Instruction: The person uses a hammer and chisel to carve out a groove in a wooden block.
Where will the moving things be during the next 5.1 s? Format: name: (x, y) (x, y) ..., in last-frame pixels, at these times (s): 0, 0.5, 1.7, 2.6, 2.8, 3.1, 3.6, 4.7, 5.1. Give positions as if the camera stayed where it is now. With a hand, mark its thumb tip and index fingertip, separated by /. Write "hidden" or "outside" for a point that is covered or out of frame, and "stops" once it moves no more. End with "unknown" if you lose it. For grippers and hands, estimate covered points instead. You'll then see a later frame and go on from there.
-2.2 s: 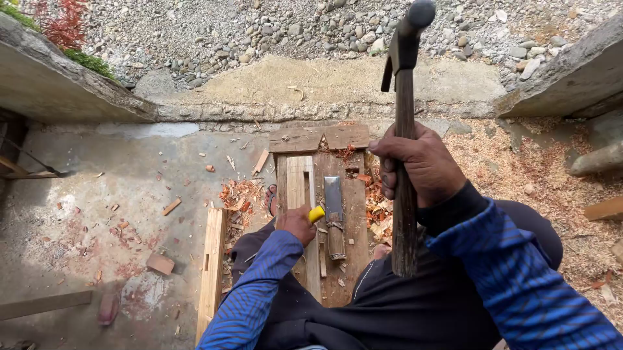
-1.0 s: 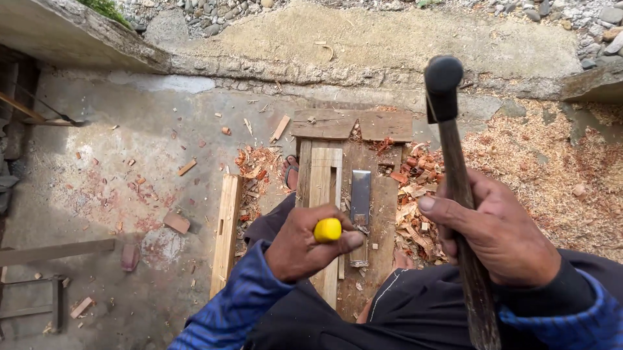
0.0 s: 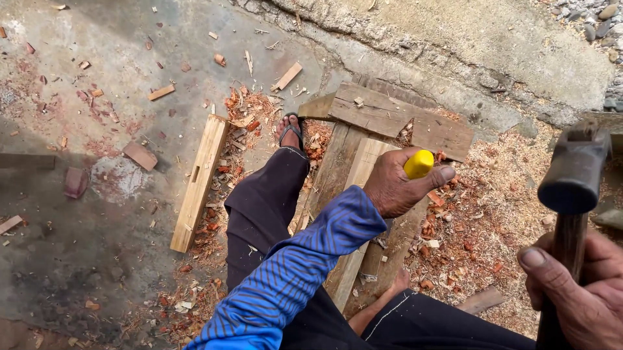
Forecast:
claw hammer with dark wooden handle: (568, 243) (531, 195) (578, 136) (445, 185) (541, 146) (479, 167) (554, 307) (561, 268) (559, 236)
yellow-handled narrow chisel: (415, 167) (425, 151) (414, 154) (404, 168) (405, 165) (403, 168) (401, 231) (423, 168) (407, 155)
left hand: (450, 174)/(441, 172) (454, 157)/(436, 159) (439, 164)/(426, 161) (428, 176)/(422, 162) (426, 174)/(409, 177) (424, 173)/(409, 176) (439, 251)/(422, 236) (461, 178)/(444, 179) (440, 160)/(428, 164)
right hand: (529, 251)/(539, 256) (495, 210)/(511, 211) (519, 156)/(528, 150) (462, 213)/(465, 204) (495, 178)/(505, 171) (469, 222)/(480, 213) (499, 310)/(519, 312) (507, 280)/(525, 278) (506, 256)/(530, 250)

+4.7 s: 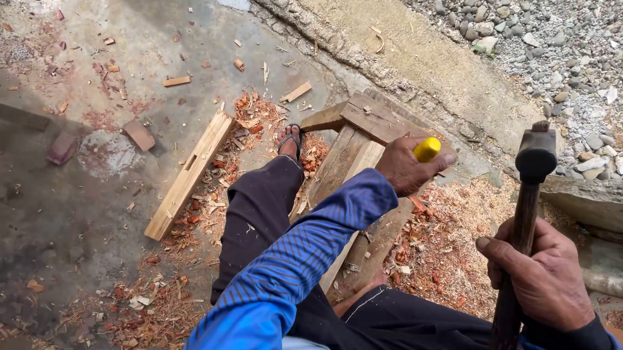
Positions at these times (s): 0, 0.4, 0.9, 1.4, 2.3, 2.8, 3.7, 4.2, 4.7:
claw hammer with dark wooden handle: (523, 231) (523, 208) (466, 148) (493, 119) (487, 130) (441, 150) (501, 176) (469, 158) (492, 134)
yellow-handled narrow chisel: (423, 152) (411, 143) (411, 135) (410, 131) (408, 136) (403, 142) (417, 156) (411, 145) (410, 145)
left hand: (453, 159)/(439, 164) (437, 148)/(426, 154) (432, 140)/(423, 144) (431, 136)/(415, 144) (424, 140)/(412, 146) (420, 147)/(409, 154) (440, 163)/(431, 163) (432, 152)/(421, 156) (425, 152)/(414, 154)
right hand: (482, 242)/(496, 243) (483, 224)/(500, 222) (457, 175)/(471, 171) (468, 143)/(475, 138) (457, 156)/(464, 152) (441, 177)/(447, 169) (476, 191)/(491, 189) (459, 178)/(470, 174) (468, 148)/(478, 147)

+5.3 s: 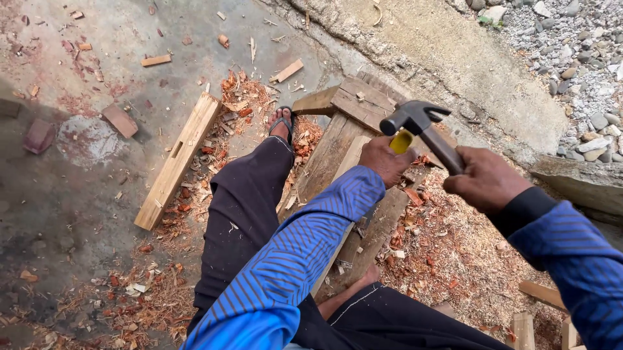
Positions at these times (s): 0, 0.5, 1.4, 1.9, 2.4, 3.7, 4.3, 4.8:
claw hammer with dark wooden handle: (446, 156) (481, 139) (524, 129) (475, 161) (430, 169) (474, 173) (553, 278) outside
yellow-handled narrow chisel: (399, 144) (391, 155) (404, 145) (400, 152) (389, 159) (391, 166) (394, 200) (347, 239)
left hand: (414, 153)/(402, 156) (407, 160)/(394, 166) (420, 152)/(407, 154) (419, 157)/(406, 157) (408, 165)/(398, 166) (404, 169)/(394, 171) (416, 202)/(393, 207) (352, 246)/(353, 228)
right hand: (445, 182)/(452, 172) (460, 164)/(469, 156) (479, 159)/(491, 153) (451, 179)/(460, 173) (432, 197)/(438, 191) (456, 194)/(466, 187) (500, 299)/(518, 300) outside

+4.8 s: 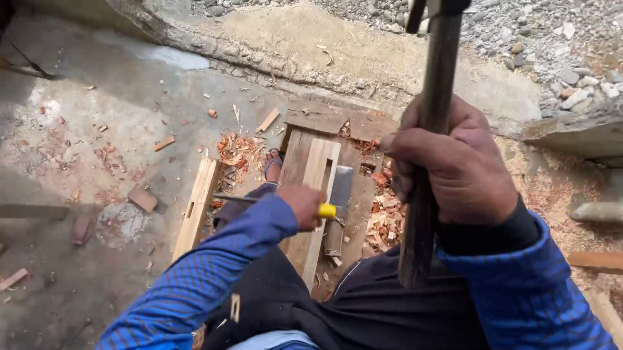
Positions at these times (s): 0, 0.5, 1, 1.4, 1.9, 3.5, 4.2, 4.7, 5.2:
claw hammer with dark wooden handle: (433, 117) (430, 119) (411, 110) (393, 110) (423, 144) (430, 194) (366, 311) (365, 305) (423, 271)
yellow-handled narrow chisel: (297, 207) (295, 235) (289, 228) (307, 225) (327, 238) stops
wide chisel with wooden handle: (337, 214) (337, 214) (337, 214) (337, 214) (337, 214) (348, 195) (321, 181) (334, 152) (333, 176)
left hand: (316, 222)/(315, 208) (311, 244)/(312, 236) (305, 241)/(302, 227) (314, 254)/(317, 251) (347, 275)/(347, 274) (363, 208)/(354, 177) (334, 148)/(330, 139) (369, 158)/(353, 145) (361, 187)/(350, 171)
right hand: (391, 141)/(407, 131) (389, 133)/(410, 128) (373, 128)/(392, 117) (356, 121)/(376, 114) (386, 153)/(405, 148) (407, 212)/(415, 210) (324, 324)/(336, 318) (332, 304)/(342, 303) (412, 291)/(393, 266)

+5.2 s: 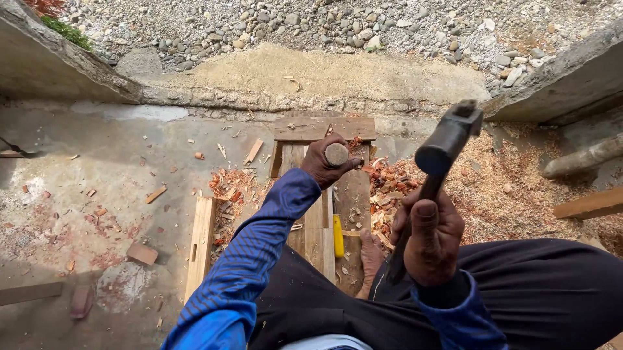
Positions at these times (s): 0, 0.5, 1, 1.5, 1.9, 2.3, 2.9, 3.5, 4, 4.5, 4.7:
claw hammer with dark wooden handle: (428, 192) (370, 194) (367, 186) (398, 194) (360, 199) (400, 196) (362, 209) (413, 191) (424, 183) (365, 209) (385, 209)
wide chisel with wooden handle: (334, 158) (335, 178) (327, 174) (334, 178) (333, 192) (333, 188) (332, 201) (332, 182) (333, 182) (328, 195) (331, 196)
left hand: (360, 163)/(347, 153) (356, 175)/(356, 152) (353, 172)/(350, 162) (356, 180)/(349, 170) (355, 192)/(356, 175) (354, 190)/(346, 182) (354, 204)/(351, 194) (356, 187)/(344, 179) (356, 186)/(344, 177) (352, 202)/(347, 185) (352, 205)/(344, 187)
right hand: (424, 204)/(404, 202) (359, 200)/(357, 207) (357, 196)/(369, 202) (388, 206)/(381, 211) (353, 214)/(366, 223) (389, 208)/(384, 201) (356, 223)/(373, 228) (401, 203)/(397, 204) (413, 195)/(410, 200) (360, 224)/(374, 224) (376, 225)/(373, 218)

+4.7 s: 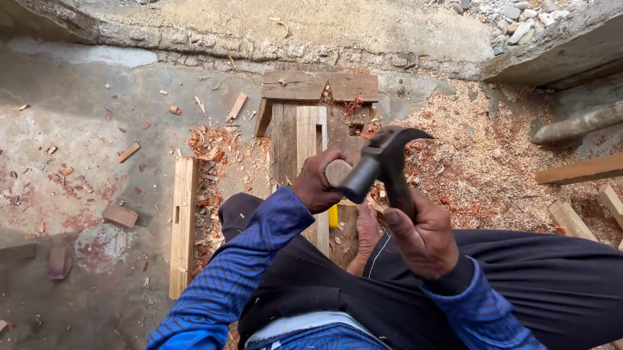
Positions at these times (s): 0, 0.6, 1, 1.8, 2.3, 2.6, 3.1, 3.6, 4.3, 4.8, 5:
claw hammer with dark wooden handle: (399, 194) (404, 218) (399, 194) (404, 187) (351, 144) (378, 139) (496, 104) (353, 143) (369, 145) (356, 165) (364, 164)
wide chisel with wooden handle: (335, 175) (341, 201) (309, 116) (312, 112) (309, 128) (314, 116) (319, 115) (311, 122) (320, 132) (315, 146) (310, 118)
left hand: (357, 183)/(349, 163) (356, 206)/(352, 189) (339, 115)/(316, 96) (343, 113)/(329, 105) (347, 129)/(334, 92) (348, 133)/(338, 118) (347, 115)/(331, 109) (342, 120)/(338, 93) (351, 137)/(339, 117) (347, 145)/(342, 117) (346, 140)/(333, 124)
right hand: (390, 214)/(383, 201) (388, 229)/(400, 223) (385, 209)/(390, 204) (396, 206)/(420, 162) (357, 165)/(356, 126) (371, 174)/(379, 130) (456, 138)/(553, 56) (352, 163)/(348, 124) (363, 166)/(372, 125) (352, 183)/(352, 144) (357, 182)/(361, 142)

